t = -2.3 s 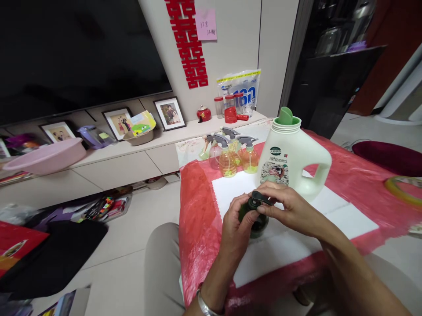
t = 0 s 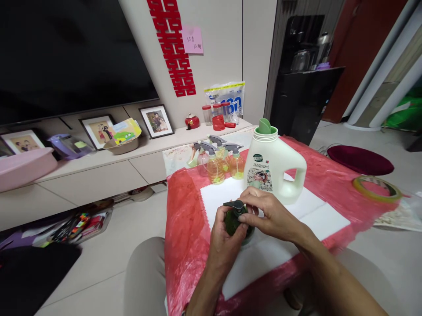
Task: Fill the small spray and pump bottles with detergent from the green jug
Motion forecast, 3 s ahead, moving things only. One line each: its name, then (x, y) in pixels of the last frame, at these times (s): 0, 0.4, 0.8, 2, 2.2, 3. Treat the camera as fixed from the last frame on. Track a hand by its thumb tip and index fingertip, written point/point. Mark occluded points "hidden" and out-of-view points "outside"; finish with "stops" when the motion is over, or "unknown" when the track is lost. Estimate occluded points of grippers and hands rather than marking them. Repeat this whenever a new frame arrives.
left hand: (246, 219)/(237, 209) (245, 218)/(236, 209) (245, 219)/(237, 206) (249, 224)/(238, 203) (248, 225)/(238, 204) (254, 245)/(239, 203)
right hand: (240, 218)/(237, 211) (238, 219)/(237, 209) (235, 219)/(241, 209) (238, 217)/(244, 217) (236, 217)/(243, 215) (238, 219)/(247, 217)

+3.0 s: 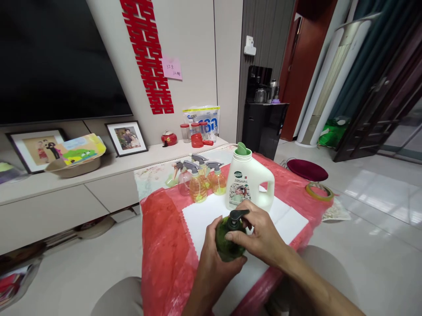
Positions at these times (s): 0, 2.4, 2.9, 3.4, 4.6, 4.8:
dark green pump bottle: (230, 238) hidden (253, 158) stops

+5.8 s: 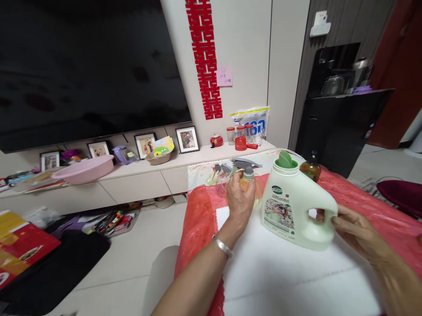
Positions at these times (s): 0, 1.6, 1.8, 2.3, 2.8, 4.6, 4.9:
round yellow-green spray bottle: (245, 185) (247, 247) (244, 249) (244, 248) (248, 248) stops
grey and green trigger spray head: (245, 165) (241, 226) (239, 227) (245, 231) (250, 226) (243, 207) (247, 212)
left hand: (252, 181)/(247, 174) (254, 248)/(242, 227) (254, 248)/(249, 231) (252, 248)/(242, 228) (254, 251)/(243, 229) (221, 219)/(227, 220) (228, 223)/(234, 223)
right hand: (331, 218)/(321, 214) (241, 236)/(246, 202) (243, 236)/(243, 200) (244, 239)/(242, 200) (240, 239)/(240, 203) (341, 207)/(352, 183) unknown

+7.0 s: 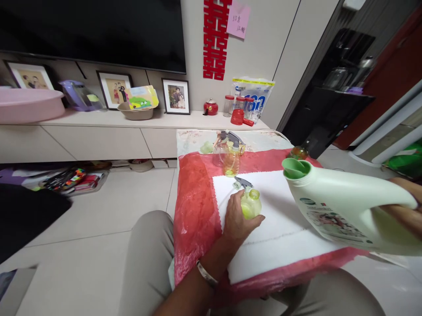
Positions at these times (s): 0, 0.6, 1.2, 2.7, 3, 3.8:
pale green detergent jug: hidden (339, 215) (333, 211) hidden hidden (332, 204)

